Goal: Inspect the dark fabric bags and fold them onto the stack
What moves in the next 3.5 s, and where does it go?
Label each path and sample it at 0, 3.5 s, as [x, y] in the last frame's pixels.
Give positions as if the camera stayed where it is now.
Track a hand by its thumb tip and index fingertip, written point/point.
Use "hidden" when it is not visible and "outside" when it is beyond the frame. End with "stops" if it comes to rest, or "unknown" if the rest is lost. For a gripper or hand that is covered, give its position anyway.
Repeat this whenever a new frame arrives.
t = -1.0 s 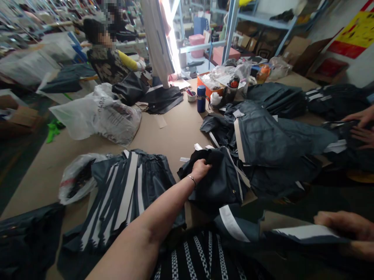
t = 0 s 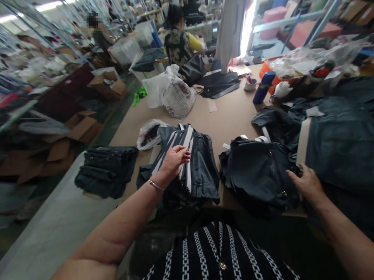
left hand: [190, 150]/[189, 152] [187, 160]/[187, 161]

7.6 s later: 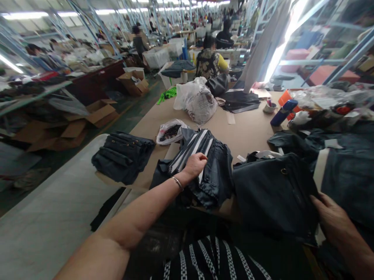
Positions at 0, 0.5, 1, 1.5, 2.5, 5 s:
dark fabric bag: [275, 194] [276, 186] [265, 189] [277, 189] [269, 183] hidden
dark fabric bag: [214, 171] [214, 171] [214, 171] [214, 171] [207, 179] [277, 197]
left hand: [206, 162]/[209, 161] [202, 161]/[204, 162] [259, 218]/[262, 200] [257, 199]/[256, 200] [192, 161]/[196, 161] [200, 155]/[202, 155]
right hand: [312, 194]/[309, 187] [215, 162]/[212, 161] [286, 191]/[288, 189] [303, 185]/[304, 189] [202, 162]/[204, 163] [316, 194]/[313, 189]

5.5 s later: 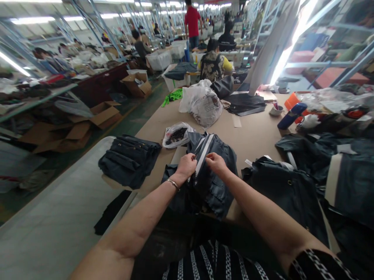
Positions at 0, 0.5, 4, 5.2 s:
dark fabric bag: [213, 179] [213, 181] [295, 200] [295, 200]
left hand: [195, 161]/[196, 158] [201, 164]/[202, 166] [200, 175]/[197, 172] [219, 172]/[220, 171]
right hand: [206, 160]/[206, 159] [204, 156]/[205, 159] [220, 174]/[218, 173] [222, 180]/[218, 175]

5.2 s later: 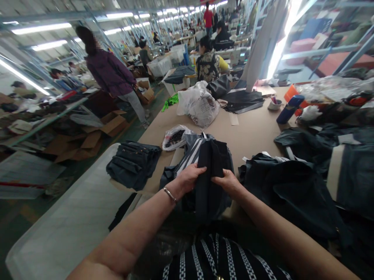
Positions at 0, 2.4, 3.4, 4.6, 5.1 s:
dark fabric bag: [210, 180] [280, 195] stops
dark fabric bag: hidden [212, 177] [208, 181] [207, 213] [203, 189]
left hand: [209, 171]/[211, 170] [195, 169]/[197, 170] [202, 169]/[204, 170] [185, 161]/[185, 164] unknown
right hand: [213, 179]/[211, 174] [321, 191]/[323, 186] [203, 177]/[201, 173] [228, 196]/[217, 193] [230, 161]/[224, 163]

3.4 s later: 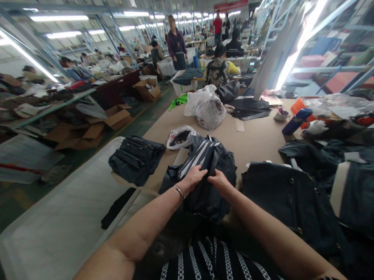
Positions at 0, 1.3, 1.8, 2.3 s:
dark fabric bag: [212, 183] [215, 214] [212, 191] [283, 209]
left hand: [207, 171]/[208, 172] [196, 161]/[195, 163] unknown
right hand: [208, 178]/[206, 174] [239, 200]/[228, 196] [243, 165]/[235, 167] [313, 200]/[320, 188]

